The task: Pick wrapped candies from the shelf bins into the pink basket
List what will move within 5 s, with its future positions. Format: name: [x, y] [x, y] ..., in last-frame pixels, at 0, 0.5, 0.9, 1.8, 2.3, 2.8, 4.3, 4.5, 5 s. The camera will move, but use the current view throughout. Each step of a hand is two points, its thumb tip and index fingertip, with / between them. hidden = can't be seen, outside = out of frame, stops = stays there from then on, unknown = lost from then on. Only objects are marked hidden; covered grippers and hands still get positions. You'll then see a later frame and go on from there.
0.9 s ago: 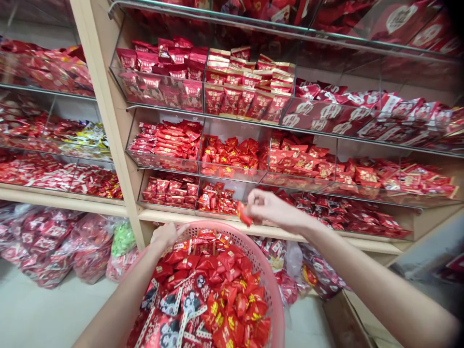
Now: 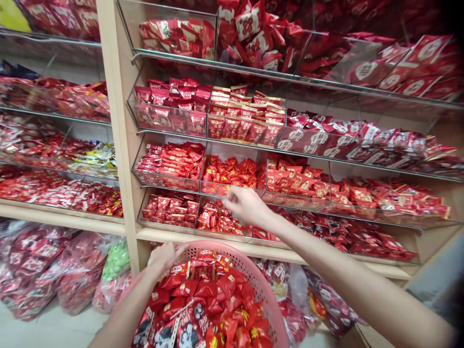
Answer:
pink plastic basket: [203, 309] [202, 303] [201, 301] [202, 301] [202, 295] [201, 298] [200, 297] [200, 294] [200, 290]
right hand: [225, 203]/[229, 206] [204, 180]/[207, 175] [212, 178]/[213, 179] [238, 177]/[237, 172] [237, 174]/[237, 172] [244, 172]/[244, 170] [274, 230]/[276, 231] [268, 225]/[270, 227] [227, 173]/[228, 170]

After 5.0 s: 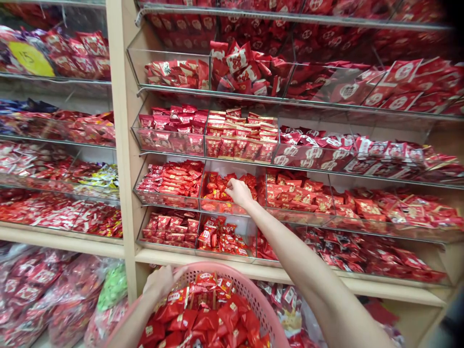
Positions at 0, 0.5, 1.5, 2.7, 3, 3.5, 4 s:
pink plastic basket: [201, 322] [203, 325] outside [204, 340] [203, 330] stops
right hand: [227, 190]/[228, 187] [227, 188]/[227, 190] [253, 250]/[251, 253] [261, 291]/[262, 299] [226, 195]/[223, 195] [223, 191]/[221, 196] [222, 192]/[221, 195]

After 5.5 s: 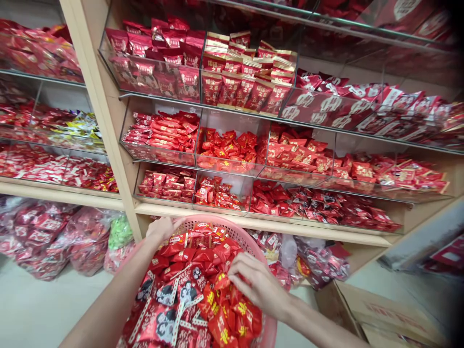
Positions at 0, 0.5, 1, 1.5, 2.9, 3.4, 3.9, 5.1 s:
pink plastic basket: [197, 290] [198, 281] [201, 266] [201, 268] [199, 285] [198, 284] [198, 282] [206, 278]
red and yellow wrapped candy: hidden hidden hidden [220, 154] [238, 250] hidden hidden hidden
right hand: [233, 277]/[231, 283] [222, 288]/[217, 281] [220, 149]/[224, 151] [216, 159]/[224, 159] [247, 244]/[255, 253] [246, 272]/[251, 280] [240, 261]/[253, 268] [253, 253]/[251, 241]

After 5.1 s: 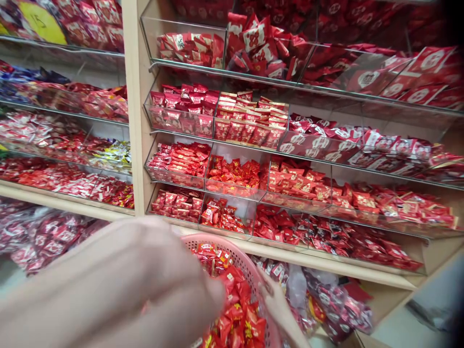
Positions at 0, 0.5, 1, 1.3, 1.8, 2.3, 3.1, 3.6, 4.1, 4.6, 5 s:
pink plastic basket: [207, 304] [189, 303] [190, 301] [195, 293] [200, 291] [201, 299] [195, 319] [195, 320] [199, 308] [200, 298] [201, 296]
red and yellow wrapped candy: hidden hidden hidden hidden hidden [226, 177] [229, 296] hidden hidden hidden hidden
right hand: [256, 281]/[254, 267] [256, 282]/[254, 267] [257, 281]/[255, 267] [257, 279]/[252, 267] [231, 178]/[229, 176] [230, 175]/[230, 175] [238, 281]/[240, 291] [243, 317]/[246, 329] [242, 246]/[247, 255] [235, 178]/[239, 181] [232, 181]/[234, 183]

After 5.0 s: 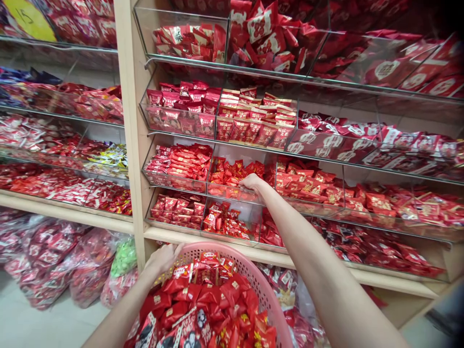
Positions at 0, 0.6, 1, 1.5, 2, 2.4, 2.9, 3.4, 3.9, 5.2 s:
pink plastic basket: [205, 310] [200, 330] [197, 336] [198, 334] [204, 317] [205, 308] [205, 309] [204, 311] [203, 319] [198, 343]
red and yellow wrapped candy: hidden [257, 192] [261, 313] hidden hidden hidden hidden hidden hidden hidden
red and yellow wrapped candy: hidden hidden hidden hidden hidden hidden hidden hidden [237, 185] [252, 327]
right hand: [236, 183]/[238, 186] [261, 186]/[260, 194] [274, 309]/[282, 328] [278, 331]/outside [253, 225]/[259, 233] [233, 181]/[237, 182] [230, 187]/[237, 187] unknown

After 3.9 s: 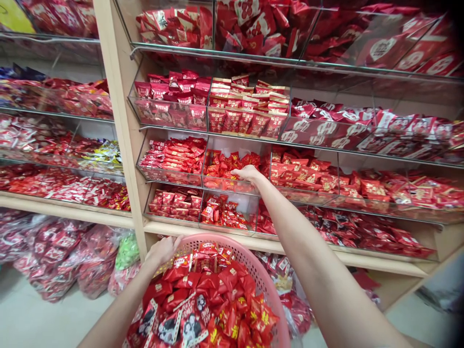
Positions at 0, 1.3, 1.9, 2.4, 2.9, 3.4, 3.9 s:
pink plastic basket: [204, 304] [199, 325] [200, 316] [203, 305] [206, 298] [204, 308] [199, 324]
red and yellow wrapped candy: [232, 177] [246, 308] hidden hidden hidden hidden hidden
red and yellow wrapped candy: hidden hidden hidden hidden hidden [233, 182] [247, 176]
right hand: [231, 171]/[236, 174] [257, 328]/[247, 305] [258, 347]/[247, 320] [245, 211]/[241, 204] [236, 182]/[238, 184] [233, 180]/[238, 182] [256, 176]/[257, 178]

